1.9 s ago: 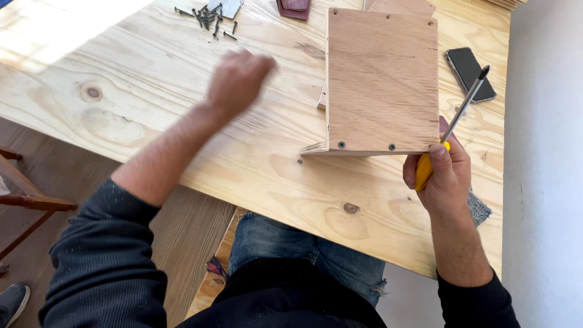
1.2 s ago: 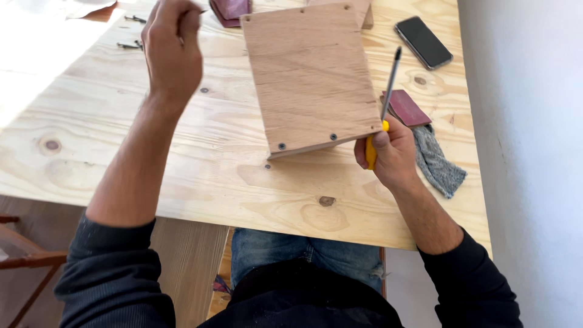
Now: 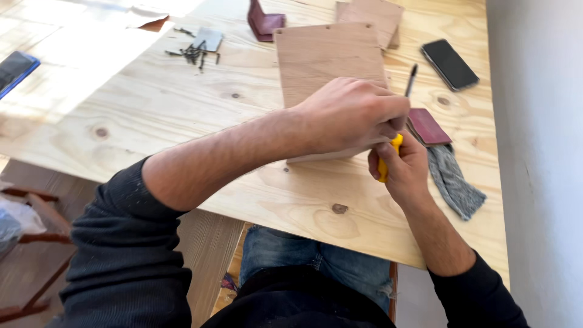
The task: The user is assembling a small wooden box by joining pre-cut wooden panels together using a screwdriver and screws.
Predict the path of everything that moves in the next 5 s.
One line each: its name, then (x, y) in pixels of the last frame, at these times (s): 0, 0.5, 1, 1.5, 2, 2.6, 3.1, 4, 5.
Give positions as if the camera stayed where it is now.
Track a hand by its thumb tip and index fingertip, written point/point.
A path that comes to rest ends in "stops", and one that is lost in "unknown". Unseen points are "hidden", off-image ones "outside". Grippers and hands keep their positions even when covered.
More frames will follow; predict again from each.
yellow-handled screwdriver: (397, 138) (389, 145) (394, 137) (394, 139) (395, 141) (394, 134) (393, 151) (394, 148) (401, 120)
black screw: hidden hidden (391, 128) hidden hidden hidden hidden hidden (390, 111)
left hand: (391, 123)/(383, 121) (397, 138)/(397, 128) (388, 133)/(397, 128) (390, 129)/(390, 129) (393, 127)/(391, 125) (390, 127)/(391, 121) (394, 126)/(391, 123) (394, 131)/(389, 125) (326, 143)/(317, 136)
right hand: (377, 140)/(377, 145) (381, 138)/(377, 139) (379, 139)/(376, 140) (378, 139)/(380, 146) (379, 139)/(380, 146) (379, 139)/(379, 147) (375, 138)/(376, 143) (375, 139)/(377, 145) (399, 137)/(404, 115)

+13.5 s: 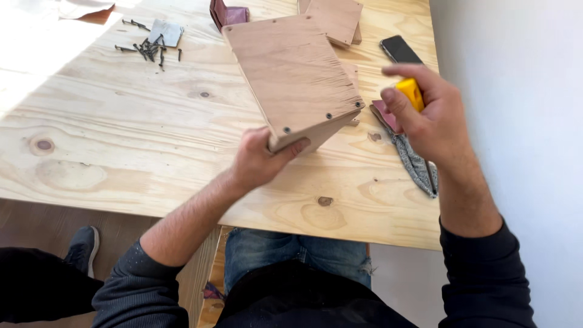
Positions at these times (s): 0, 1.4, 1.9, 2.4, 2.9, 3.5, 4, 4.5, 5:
yellow-handled screwdriver: (411, 98) (394, 114) (424, 130) (436, 134) (429, 119) (421, 116) (423, 121) (426, 141) (415, 129)
L-shaped plywood assembly: (296, 84) (358, 103) (385, 118) (397, 123) (391, 109) (390, 104) (390, 108) (390, 112) (372, 109)
rectangular plywood side panel: (333, 18) (333, 18) (333, 18) (333, 18) (333, 18) (344, 14) (307, 28) (251, 48) (239, 111)
left hand: (304, 145)/(294, 142) (296, 110)/(289, 87) (275, 91)/(272, 91) (290, 91)/(286, 91) (336, 110)/(335, 94) (320, 28)/(329, 20) (314, 41)/(311, 35) (200, 49)/(205, 40) (211, 63)/(238, 74)
right hand: (394, 85)/(395, 66) (368, 111)/(377, 85) (403, 124)/(408, 113) (411, 128)/(413, 96) (408, 111)/(409, 89) (408, 106)/(405, 90) (417, 111)/(414, 94) (414, 105)/(405, 92) (395, 97)/(388, 84)

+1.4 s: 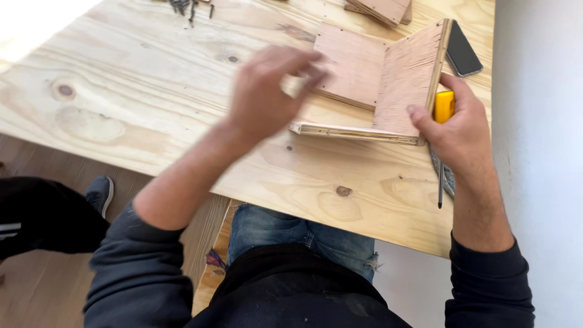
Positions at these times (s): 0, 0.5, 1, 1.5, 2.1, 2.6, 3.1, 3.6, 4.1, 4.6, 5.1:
yellow-handled screwdriver: (444, 114) (473, 137) (487, 143) (480, 125) (470, 120) (471, 126) (471, 148) (461, 133) (403, 130) (363, 142) (377, 158)
L-shaped plywood assembly: (405, 96) (432, 117) (445, 124) (439, 107) (437, 101) (436, 106) (437, 111) (417, 104) (415, 93) (409, 96) (410, 97)
rectangular plywood side panel: (384, 6) (384, 6) (384, 6) (384, 6) outside (358, 2) (295, 17) (271, 86) (313, 83) (317, 95) (330, 111)
left hand: (339, 94)/(334, 67) (312, 69)/(308, 69) (328, 71)/(323, 70) (372, 99)/(374, 82) (368, 5)/outside (359, 19)/(358, 11) (239, 10)/(246, 0) (248, 29)/(274, 44) (288, 18)/(308, 33) (289, 31)/(320, 56) (298, 48)/(321, 53)
right hand: (415, 106)/(430, 78) (450, 127)/(457, 115) (460, 133)/(469, 96) (458, 113)/(464, 87) (458, 107)/(455, 88) (467, 113)/(466, 94) (467, 107)/(457, 90) (447, 95)/(440, 79) (367, 133)/(380, 97) (328, 142)/(358, 123) (340, 157)/(368, 141)

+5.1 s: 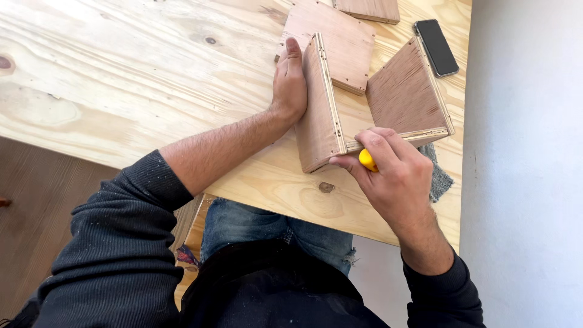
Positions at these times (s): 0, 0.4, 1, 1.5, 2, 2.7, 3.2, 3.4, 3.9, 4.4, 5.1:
yellow-handled screwdriver: (368, 159) (367, 164) (363, 162) (363, 164) (357, 164) (373, 178) (393, 190) (397, 186) (407, 172) (406, 175) (413, 177)
L-shaped plywood assembly: (405, 98) (406, 99) (397, 104) (405, 100) (408, 99) (424, 97) (412, 91) (393, 83) (397, 79) (399, 90) (399, 92)
rectangular plywood side panel: (321, 108) (325, 114) (318, 110) (320, 109) (322, 107) (333, 125) (337, 148) (336, 152) (376, 163) (354, 153) (353, 155)
square plywood panel with drilled holes: (332, 44) (332, 44) (332, 44) (332, 44) (332, 44) (332, 44) (303, 37) (286, 23) (312, 32) stops
left hand: (288, 38)/(309, 44) (292, 44)/(310, 45) (291, 41)/(309, 60) (292, 44)/(310, 63) (289, 47)/(310, 61) (262, 65)/(284, 77) (295, 61)/(301, 52) (279, 35)/(284, 30) (380, 180)/(378, 134) (372, 168)/(356, 151) (371, 168)/(355, 152)
right hand: (331, 157)/(360, 141) (333, 161)/(356, 139) (330, 155)/(351, 144) (329, 160)/(354, 135) (329, 153)/(352, 139) (354, 167)/(368, 151) (372, 192)/(377, 166) (378, 194)/(378, 167) (390, 182)/(386, 154) (379, 172)/(387, 146) (382, 176)/(394, 147)

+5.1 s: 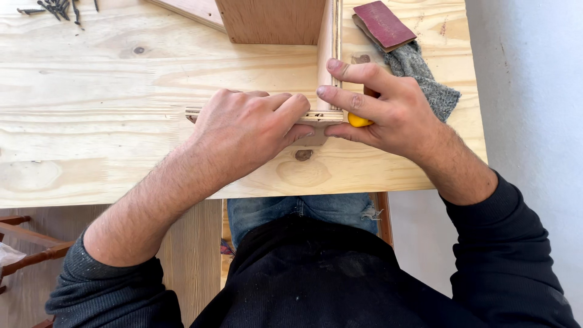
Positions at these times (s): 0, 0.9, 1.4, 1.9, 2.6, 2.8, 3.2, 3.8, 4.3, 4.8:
yellow-handled screwdriver: (360, 118) (360, 111) (357, 109) (364, 112) (434, 233) (472, 222) (462, 243) (425, 225) (438, 235) (424, 234)
L-shaped plywood assembly: (296, 26) (273, 14) (269, 16) (282, 22) (280, 17) stops
rectangular plywood side panel: (269, 123) (259, 124) (256, 126) stops
black screw: hidden hidden hidden (154, 8) (293, 138) (329, 172) (335, 186) (321, 181) (331, 188) (335, 191)
left hand: (311, 125)/(284, 115) (93, 18)/(83, 24) (63, 25)/(72, 27) (185, 4)/(183, 4) (332, 185)/(329, 176) (328, 172)/(336, 165) (330, 190)/(341, 182) (316, 183)/(326, 178) (326, 193)/(338, 184) (331, 193)/(340, 188)
right hand: (327, 129)/(323, 92) (323, 131)/(330, 87) (324, 139)/(324, 89) (328, 140)/(328, 91) (562, 303)/(508, 229) (561, 278)/(530, 224) outside/(528, 252) (466, 252)/(464, 224) (464, 259)/(469, 234) (449, 259)/(455, 231)

